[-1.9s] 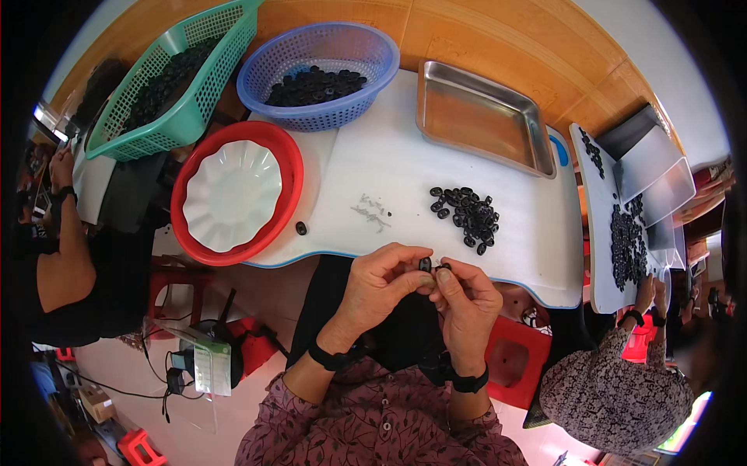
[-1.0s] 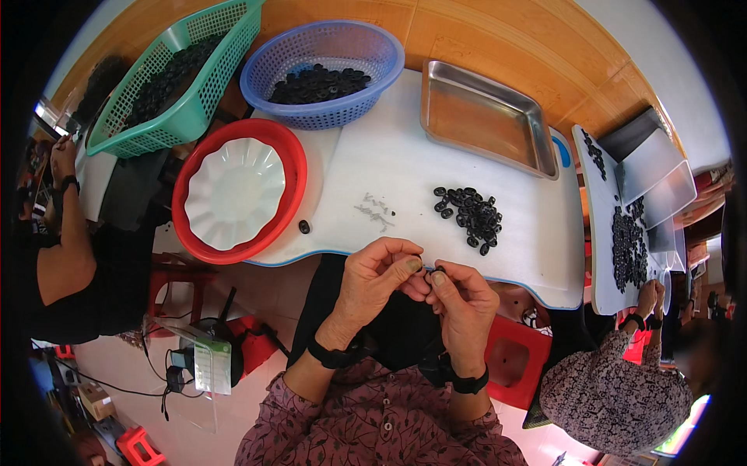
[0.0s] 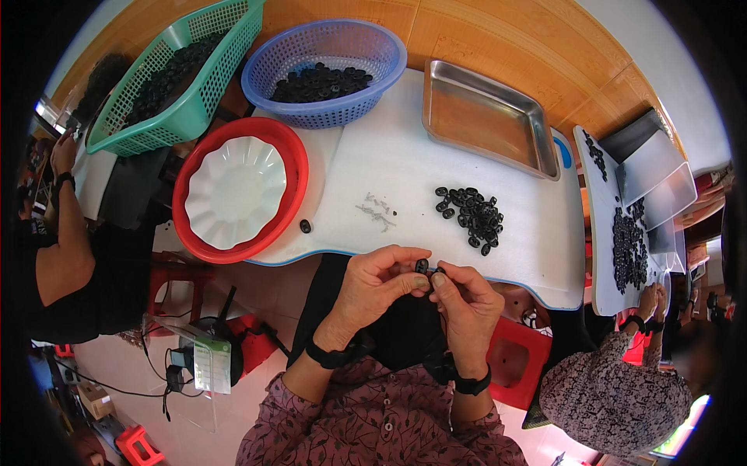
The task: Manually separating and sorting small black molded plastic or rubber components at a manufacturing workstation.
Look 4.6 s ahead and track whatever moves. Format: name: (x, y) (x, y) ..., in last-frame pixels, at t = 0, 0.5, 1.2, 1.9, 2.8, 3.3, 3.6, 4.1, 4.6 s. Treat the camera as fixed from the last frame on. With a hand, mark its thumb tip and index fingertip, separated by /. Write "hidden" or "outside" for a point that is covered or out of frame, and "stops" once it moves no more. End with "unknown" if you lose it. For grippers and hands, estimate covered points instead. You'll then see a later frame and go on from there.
black oval plastic cap: (421, 266) (423, 268) (422, 263) (424, 238) stops
small black plastic insert: (439, 271) (435, 272) (438, 271) (457, 268) (436, 271) (415, 252) (407, 246) stops
left hand: (423, 279)/(428, 254) (423, 280)/(427, 257) (425, 276)/(428, 256) (384, 239)/(384, 227) (373, 234)/(371, 228) (401, 260)/(400, 260) (397, 260)/(399, 259) (396, 261)/(394, 260) (389, 263)/(384, 258)
right hand: (438, 278)/(441, 264) (438, 279)/(438, 267) (441, 278)/(439, 266) (459, 274)/(460, 263) (435, 277)/(437, 268) (420, 255)/(422, 247) (411, 249)/(413, 242) (406, 249)/(408, 242) (401, 253)/(405, 247)

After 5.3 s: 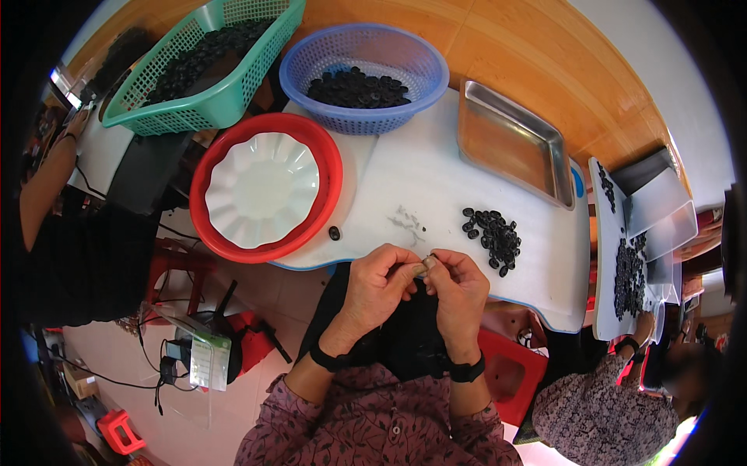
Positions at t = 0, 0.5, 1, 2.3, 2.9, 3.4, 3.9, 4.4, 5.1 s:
small black plastic insert: (428, 259) (425, 251) (436, 236) (425, 275) (429, 278) (434, 282) (444, 282) (445, 284) (463, 285)
left hand: (419, 267)/(416, 265) (409, 251)/(416, 273) (399, 259)/(406, 261) unknown
right hand: (432, 261)/(433, 256) (426, 255)/(431, 249) (440, 238)/(443, 233) (428, 283)/(431, 271) (432, 286)/(436, 279) (436, 290)/(443, 281) (446, 291)/(449, 279) (446, 293)/(449, 283) (462, 291)/(464, 286)

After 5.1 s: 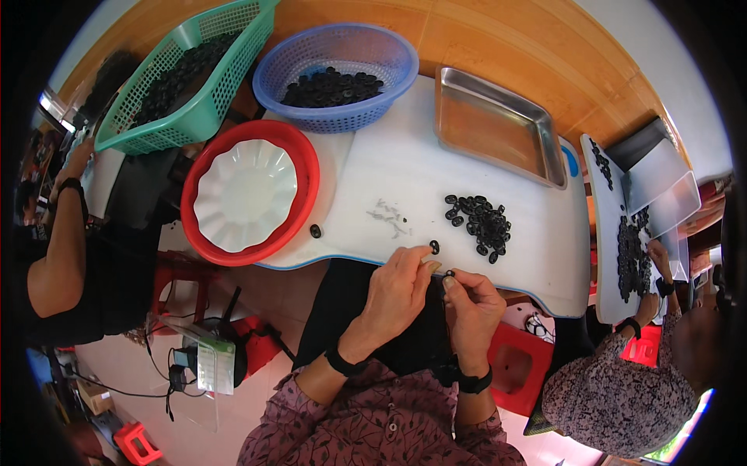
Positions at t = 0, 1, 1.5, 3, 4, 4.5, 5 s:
black oval plastic cap: (434, 247) (440, 269) (433, 270) (424, 272) (427, 279) stops
small black plastic insert: (449, 274) (457, 263) (444, 261) (445, 277) (437, 281) stops
left hand: (433, 265)/(429, 257) (441, 278)/(437, 261) (437, 280)/(430, 264) (424, 284)/(428, 260) (428, 291)/(432, 267) stops
right hand: (449, 280)/(451, 275) (461, 265)/(462, 262) (448, 265)/(451, 261) (448, 282)/(449, 270) (441, 288)/(443, 278) stops

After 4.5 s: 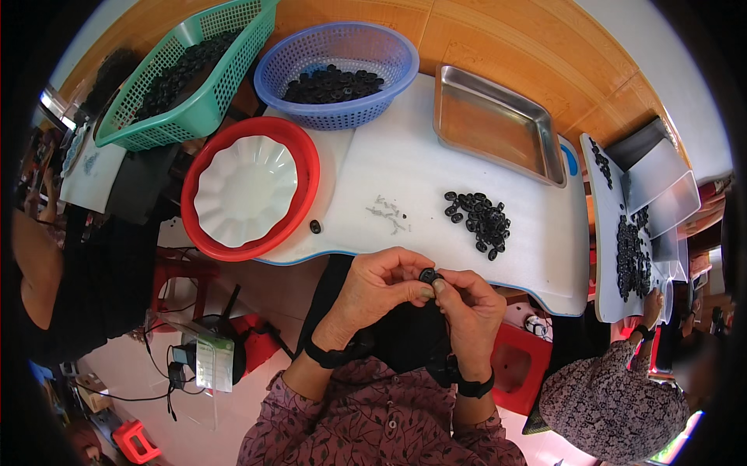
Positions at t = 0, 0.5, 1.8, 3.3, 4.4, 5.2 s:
black oval plastic cap: (426, 276) (424, 277) (424, 286) (429, 293) (429, 303) (427, 299)
small black plastic insert: (435, 277) (433, 279) (431, 286) (436, 292) (436, 302) (434, 297)
left hand: (428, 287)/(431, 264) (427, 289)/(428, 268) (425, 300)/(427, 278) (434, 305)/(436, 281) (434, 315)/(435, 294) (434, 309)/(434, 291)
right hand: (439, 285)/(440, 274) (437, 287)/(437, 278) (435, 290)/(434, 286) (445, 292)/(439, 292) (440, 303)/(444, 301) (440, 301)/(441, 300)

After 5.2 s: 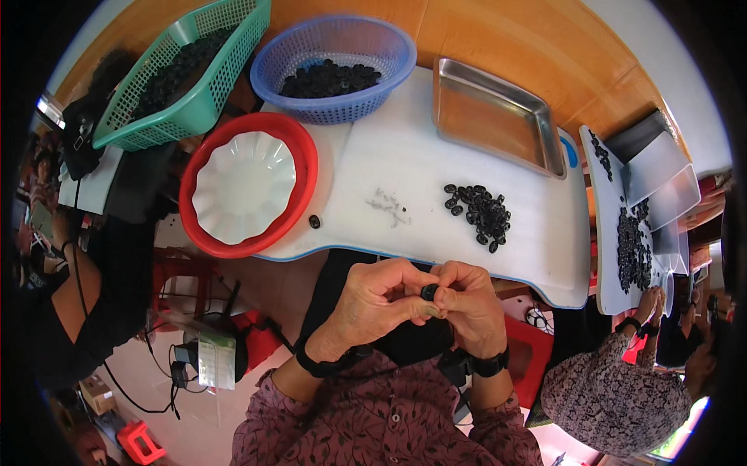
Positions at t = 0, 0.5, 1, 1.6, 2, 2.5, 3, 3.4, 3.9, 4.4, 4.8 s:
black oval plastic cap: (427, 292) (440, 295) (441, 305) (438, 307) (427, 305) (421, 302) (395, 268) (403, 271) (414, 274) (411, 278) (403, 275)
small black plastic insert: (434, 290) (448, 294) (451, 301) (450, 307) (442, 306) (447, 307) (448, 294) (448, 285) (447, 286) (424, 278) (415, 276)
left hand: (435, 303)/(434, 285) (443, 309)/(451, 282) (444, 318)/(448, 293) (441, 321)/(446, 293) (431, 320)/(436, 291) (424, 316)/(429, 288) (402, 279)/(402, 258) (386, 252)/(380, 241) (416, 286)/(419, 261) (413, 291)/(418, 266) (403, 288)/(406, 263)
right hand: (441, 294)/(442, 293) (456, 293)/(449, 294) (463, 307)/(455, 307) (469, 315)/(460, 309) (453, 321)/(454, 303) (450, 317)/(454, 301) (445, 298)/(446, 288) (446, 289)/(445, 281) (445, 292)/(445, 277) (431, 293)/(433, 283) (424, 290)/(424, 274)

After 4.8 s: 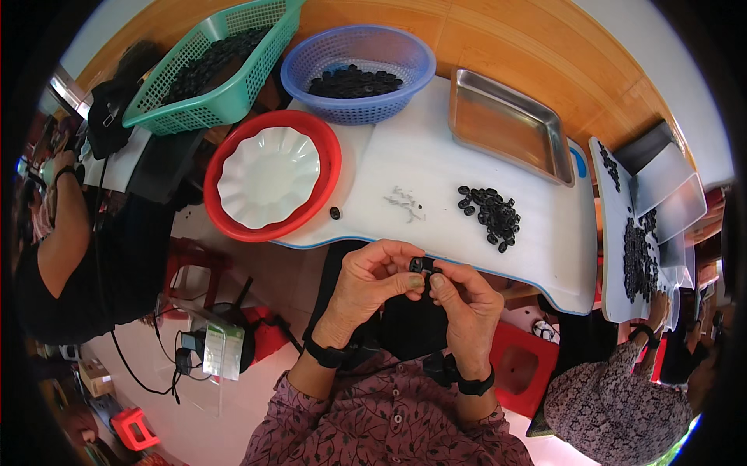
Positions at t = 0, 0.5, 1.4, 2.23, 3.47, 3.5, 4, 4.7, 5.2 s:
black oval plastic cap: (417, 264) (416, 267) (421, 274) (420, 276) (424, 289) (425, 289) (430, 301) (438, 293) (432, 282)
small black plastic insert: (428, 266) (429, 267) (431, 273) (428, 275) (432, 288) (432, 288) (437, 301) (445, 292) (440, 281)
left hand: (417, 276)/(421, 253) (418, 279)/(421, 256) (422, 284)/(425, 262) (420, 286)/(424, 265) (423, 301)/(428, 280) (424, 302)/(429, 281) (430, 313)/(435, 295) (441, 307)/(444, 285) (437, 291)/(443, 272)
right hand: (436, 280)/(437, 265) (435, 281)/(437, 266) (435, 283)/(436, 271) (433, 283)/(432, 275) (436, 293)/(437, 284) (436, 294)/(438, 285) (437, 306)/(446, 300) (449, 296)/(451, 292) (446, 284)/(443, 283)

